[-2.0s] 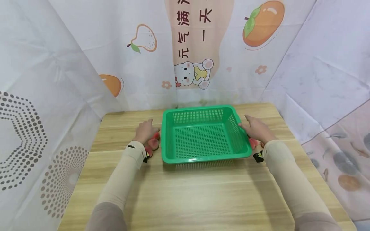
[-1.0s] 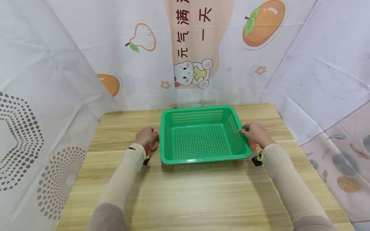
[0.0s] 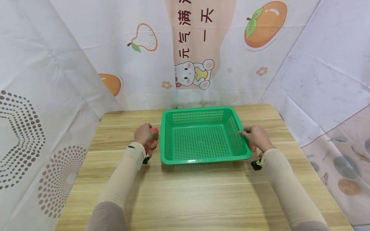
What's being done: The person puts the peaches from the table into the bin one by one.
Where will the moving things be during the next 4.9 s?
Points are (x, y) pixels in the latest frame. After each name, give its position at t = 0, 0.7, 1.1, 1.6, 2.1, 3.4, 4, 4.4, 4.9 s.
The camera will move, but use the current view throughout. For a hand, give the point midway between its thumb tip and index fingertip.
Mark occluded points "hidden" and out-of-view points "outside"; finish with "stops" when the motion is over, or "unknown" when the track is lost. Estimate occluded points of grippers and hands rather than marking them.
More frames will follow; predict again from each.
red-pink peach: (154, 132) (156, 120) (159, 114) (169, 113) (175, 114) (183, 125) stops
left hand: (157, 131) (159, 118) (163, 113) (172, 113) (179, 115) (186, 126) (185, 126) (184, 126) (186, 123)

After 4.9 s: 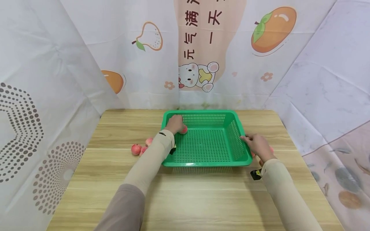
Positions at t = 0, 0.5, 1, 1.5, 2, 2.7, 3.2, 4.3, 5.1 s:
left hand: (187, 125) (186, 124) (181, 119) (169, 115) (159, 117) (155, 127) (155, 134) (154, 143) (154, 143)

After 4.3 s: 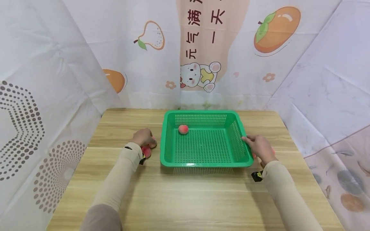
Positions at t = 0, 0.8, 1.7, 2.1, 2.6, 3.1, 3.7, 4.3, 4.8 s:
pale pink peach: (152, 143) (152, 144) (152, 140) (151, 135) (152, 130) (152, 127) (152, 121) (156, 116) (161, 114)
left hand: (155, 142) (155, 143) (155, 139) (155, 133) (155, 128) (156, 125) (156, 119) (160, 114) (165, 112)

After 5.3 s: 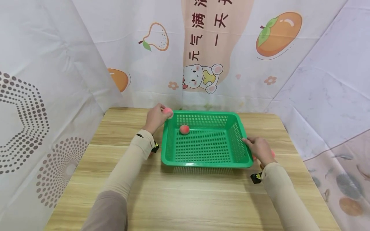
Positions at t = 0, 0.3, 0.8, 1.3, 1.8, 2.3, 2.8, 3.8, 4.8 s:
pale pink peach: (168, 113) (170, 113) (175, 113) (180, 114) (183, 114) (188, 117) (190, 120) (195, 128) (194, 130)
left hand: (171, 111) (173, 111) (178, 112) (183, 112) (187, 113) (192, 115) (196, 119) (201, 126) (199, 130)

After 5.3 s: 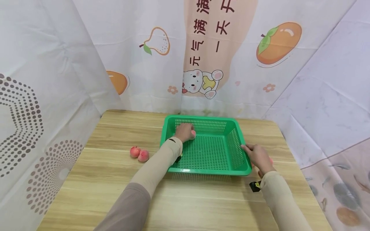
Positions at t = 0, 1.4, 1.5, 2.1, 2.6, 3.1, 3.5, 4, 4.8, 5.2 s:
left hand: (196, 133) (196, 129) (197, 128) (197, 125) (194, 123) (189, 122) (183, 119) (171, 118) (157, 123) (151, 128)

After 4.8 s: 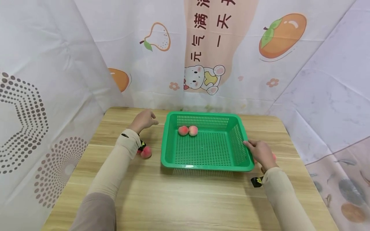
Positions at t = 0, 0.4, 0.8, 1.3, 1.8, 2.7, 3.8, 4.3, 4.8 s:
red peach with a stem: (139, 151) (139, 151) (139, 151) (139, 151) (139, 151) (138, 149) (138, 145) (138, 139) (139, 130)
left hand: (159, 120) (153, 125) (147, 129) (143, 136) (141, 142) (142, 146) (142, 142) (142, 136) (142, 129)

